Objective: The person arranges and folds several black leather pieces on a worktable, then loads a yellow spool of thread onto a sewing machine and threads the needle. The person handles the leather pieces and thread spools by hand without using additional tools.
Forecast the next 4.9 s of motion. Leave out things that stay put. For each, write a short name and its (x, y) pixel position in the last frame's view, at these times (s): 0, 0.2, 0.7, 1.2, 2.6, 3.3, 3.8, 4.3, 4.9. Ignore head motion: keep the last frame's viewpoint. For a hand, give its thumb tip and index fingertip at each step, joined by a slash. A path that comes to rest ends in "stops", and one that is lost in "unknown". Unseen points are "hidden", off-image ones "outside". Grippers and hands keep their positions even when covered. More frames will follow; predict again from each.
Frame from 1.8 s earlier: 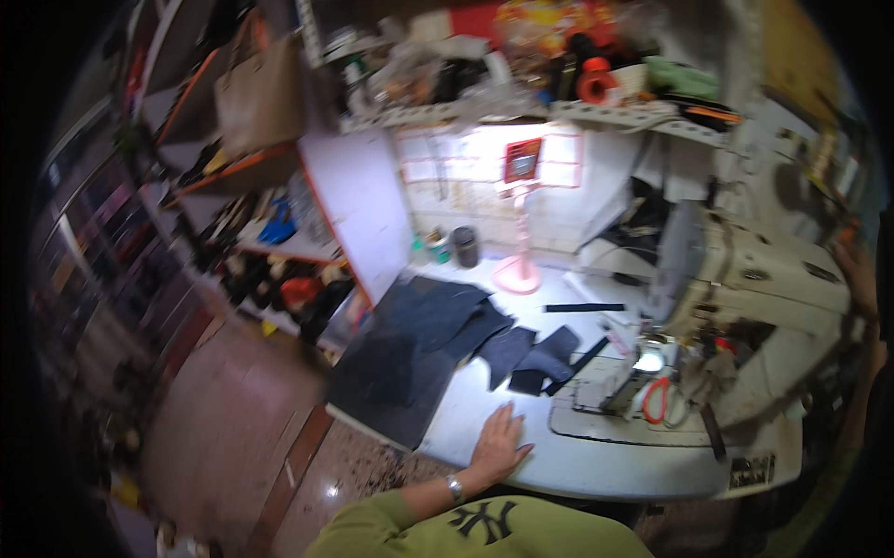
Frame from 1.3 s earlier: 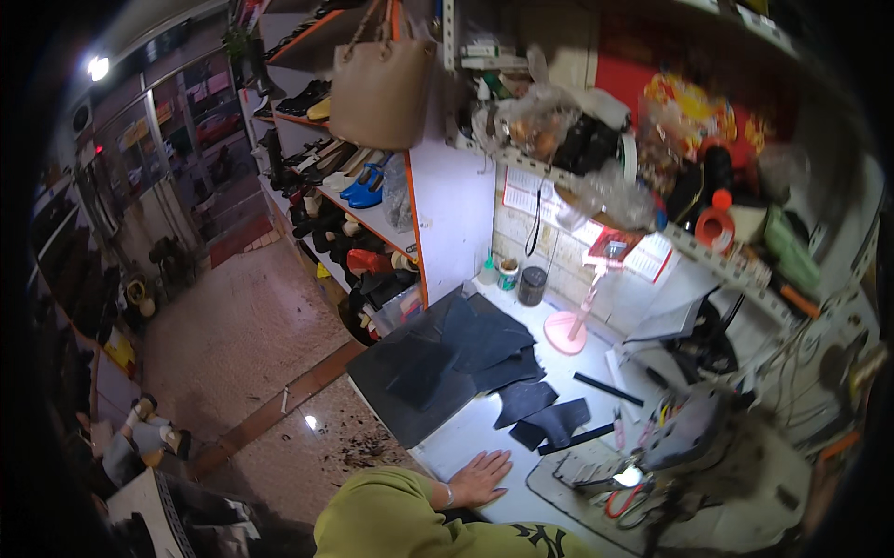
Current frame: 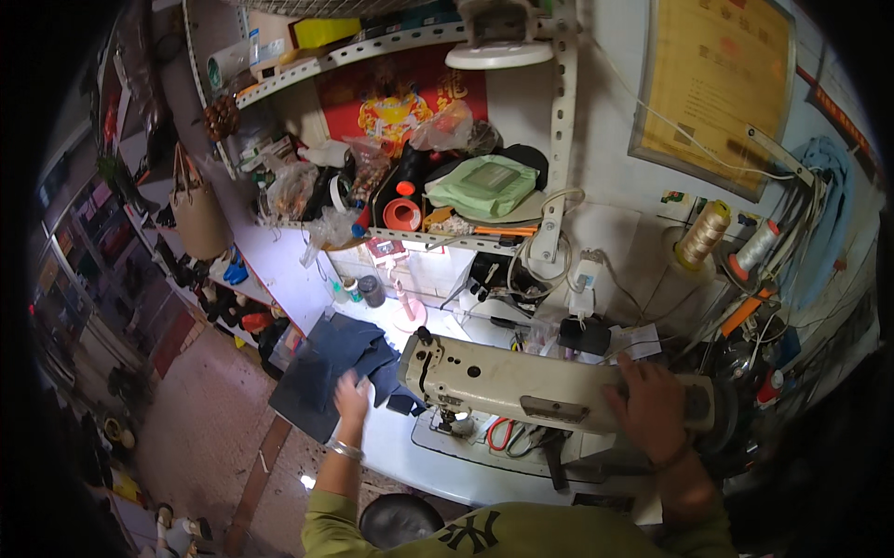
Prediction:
black thread spool with orange core: (409, 170) (409, 170) (403, 159) (353, 168) (751, 189) hidden hidden hidden hidden
gold thread spool with yellow core: (701, 234) (701, 234) (701, 234) (701, 234) (711, 151) (727, 325) (713, 368) (684, 402) (628, 408)
left hand: (373, 385)/(357, 378) (361, 226)/(347, 213) (422, 172)/(394, 151) (339, 164)/(350, 170) (736, 161)/(715, 111) (756, 277)/(746, 292) (726, 339)/(718, 319) (702, 369)/(691, 348) (628, 368)/(610, 357)
right hand: (608, 393)/(625, 358) (605, 392)/(625, 361) (605, 390)/(626, 369) (644, 405)/(655, 382) (732, 197)/(735, 175) (749, 281)/(748, 260) (616, 511)/(613, 502) (537, 489)/(535, 481) (460, 395)/(463, 390)

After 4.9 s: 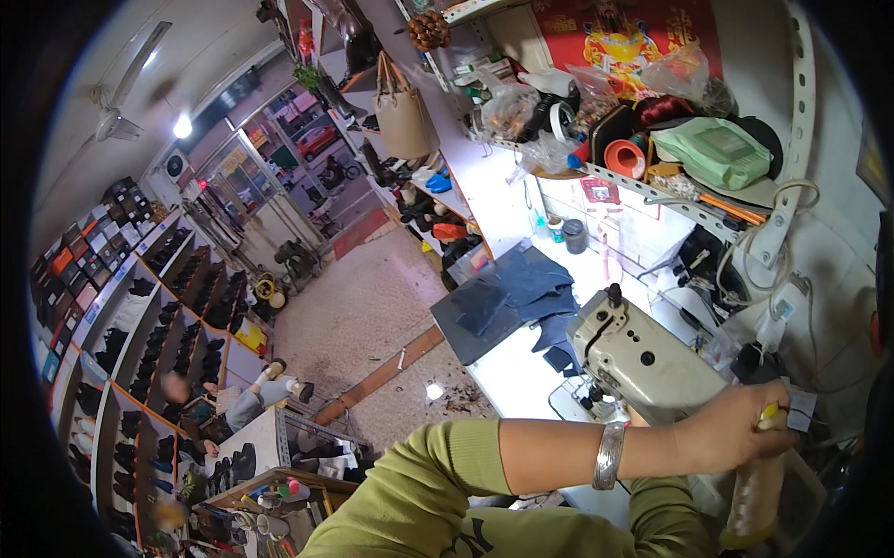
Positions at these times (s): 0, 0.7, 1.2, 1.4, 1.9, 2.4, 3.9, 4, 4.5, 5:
gold thread spool with yellow core: (756, 485) (747, 482) (807, 401) (840, 385) (852, 375) (838, 398) outside hidden (779, 283) (640, 106)
pink thread snips: hidden hidden hidden (814, 508) (817, 449) (780, 487) (794, 514) stops
left hand: (786, 440)/(779, 415) (767, 432)/(767, 408) (812, 294)/(809, 335) (843, 266)/(839, 314) (851, 259)/(845, 305) (847, 298)/(833, 320) (780, 549)/(817, 452) (789, 543)/(814, 428) (567, 250)/(617, 200) (625, 137)/(622, 98)
right hand: (616, 376)/(622, 372) (615, 416)/(620, 417) outside (798, 501)/(795, 504) (816, 407)/(809, 437) (760, 502)/(783, 491) unknown

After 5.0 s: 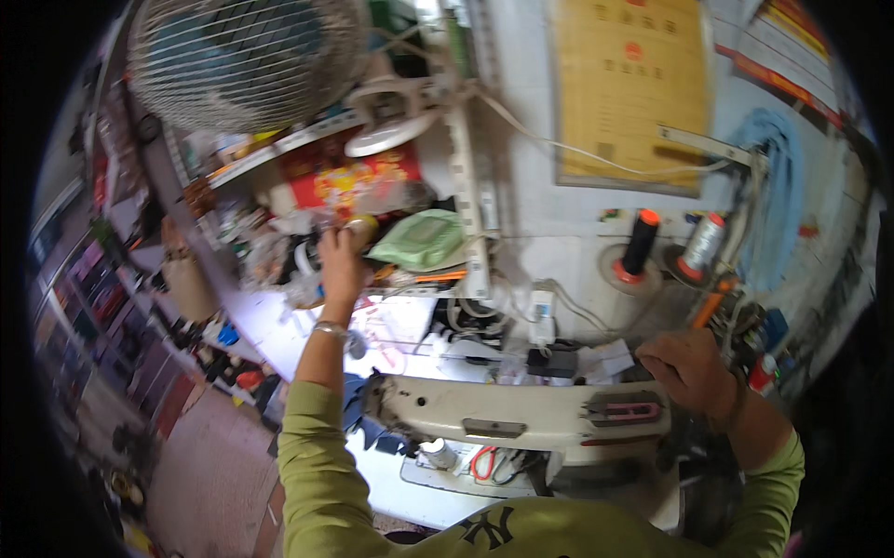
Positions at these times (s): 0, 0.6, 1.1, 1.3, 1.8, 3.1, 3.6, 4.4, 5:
left hand: (356, 256)/(346, 228) (347, 246)/(327, 224) (536, 318)/(531, 304) (575, 314)/(571, 304) (609, 216)/(601, 200) (632, 121)/(639, 125) (625, 118)/(649, 128) (638, 182)/(634, 185) (545, 378)/(552, 375)
right hand: (642, 362)/(644, 357) (662, 302)/(666, 298) (630, 297)/(622, 284) (630, 296)/(628, 292) (618, 188)/(625, 188) (681, 148)/(683, 150) (670, 148)/(670, 146) (663, 165)/(657, 143) (566, 374)/(574, 365)

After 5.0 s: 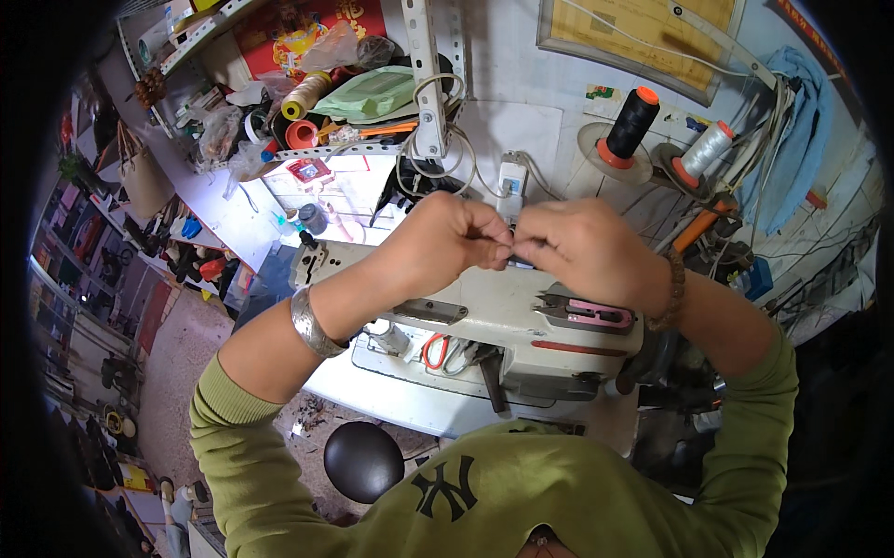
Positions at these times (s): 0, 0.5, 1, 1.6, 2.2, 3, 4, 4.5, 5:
left hand: (496, 254)/(505, 252) (448, 316)/(459, 311) (399, 267)/(411, 255) (452, 301)/(454, 289) (375, 250)/(368, 238) (360, 278)/(363, 270) (369, 315)/(363, 303) (369, 315)/(374, 317) (432, 329)/(429, 323)
right hand: (521, 251)/(532, 241) (508, 265)/(514, 265) (476, 230)/(478, 244) (500, 229)/(499, 244) (384, 251)/(388, 262) (384, 287)/(392, 291) (389, 309)/(402, 306) (409, 326)/(416, 321) (442, 322)/(446, 317)

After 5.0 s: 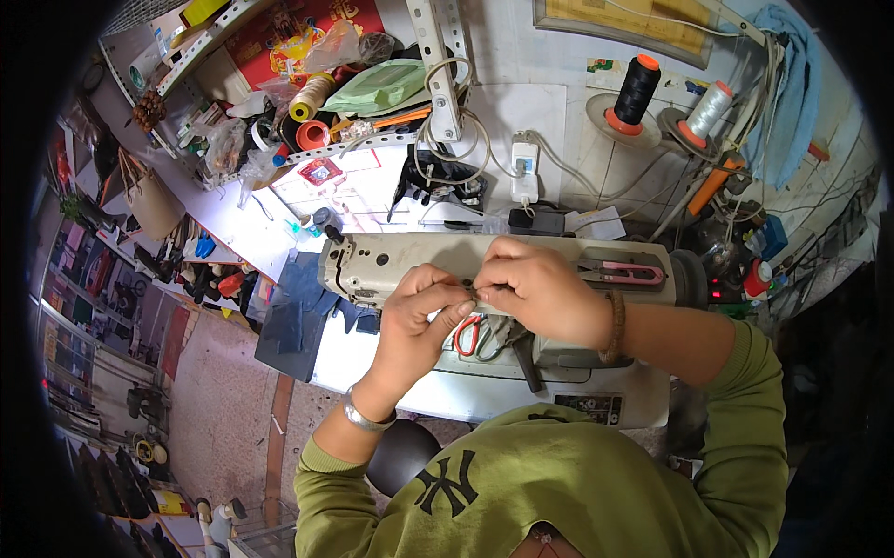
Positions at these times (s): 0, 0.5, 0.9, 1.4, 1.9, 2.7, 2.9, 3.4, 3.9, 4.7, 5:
left hand: (471, 306)/(467, 301) (414, 272)/(427, 275) (464, 309)/(464, 303) (465, 316)/(474, 303) (465, 273)/(475, 262) (464, 300)/(468, 273) (468, 327)/(472, 285) (457, 311)/(454, 279) (440, 299)/(452, 285) (428, 291)/(448, 281) (401, 282)/(414, 263)
right hand: (480, 298)/(483, 293) (489, 297)/(493, 296) (478, 295)/(482, 293) (481, 295)/(489, 293) (482, 288)/(488, 284) (491, 293)/(486, 286) (488, 297)/(485, 292) (479, 303)/(485, 298) (477, 302)/(482, 297) (481, 296)/(468, 283) (481, 283)/(477, 275)

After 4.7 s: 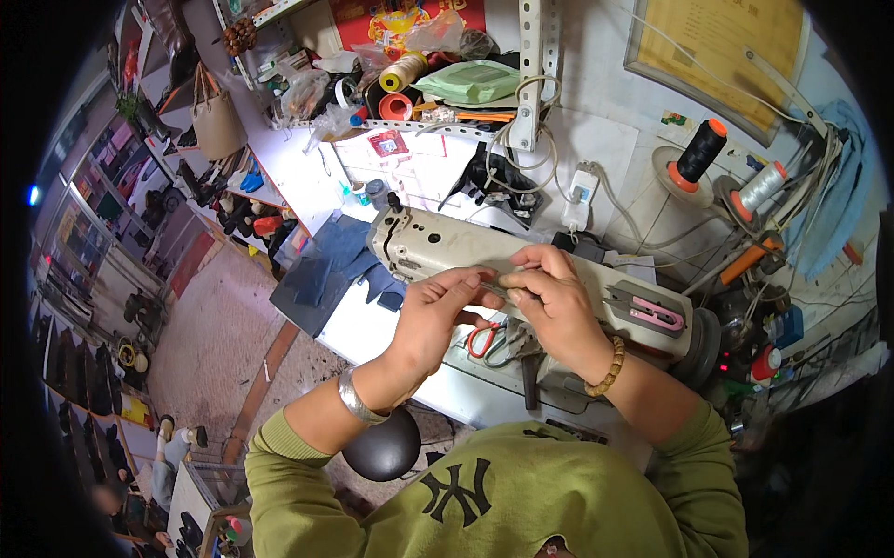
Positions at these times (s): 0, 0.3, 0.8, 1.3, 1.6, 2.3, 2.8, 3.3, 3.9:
pink thread snips: (651, 312) (651, 312) hidden hidden hidden (644, 315) (440, 320) (432, 310) (557, 434)
left hand: (471, 277)/(490, 274) (451, 261)/(465, 249) (448, 251)/(455, 220) (468, 262)/(467, 249) (452, 246)/(448, 247) (418, 286)/(422, 289) (420, 292)/(420, 294) (420, 300)/(417, 299) (410, 410)/(409, 398)
right hand: (517, 296)/(509, 281) (521, 284)/(518, 277) (458, 194)/(462, 203) (394, 172)/(402, 194) (438, 147)/(439, 148) (655, 330)/(650, 313) (445, 317)/(433, 341) (430, 306)/(423, 334) (552, 436)/(559, 437)

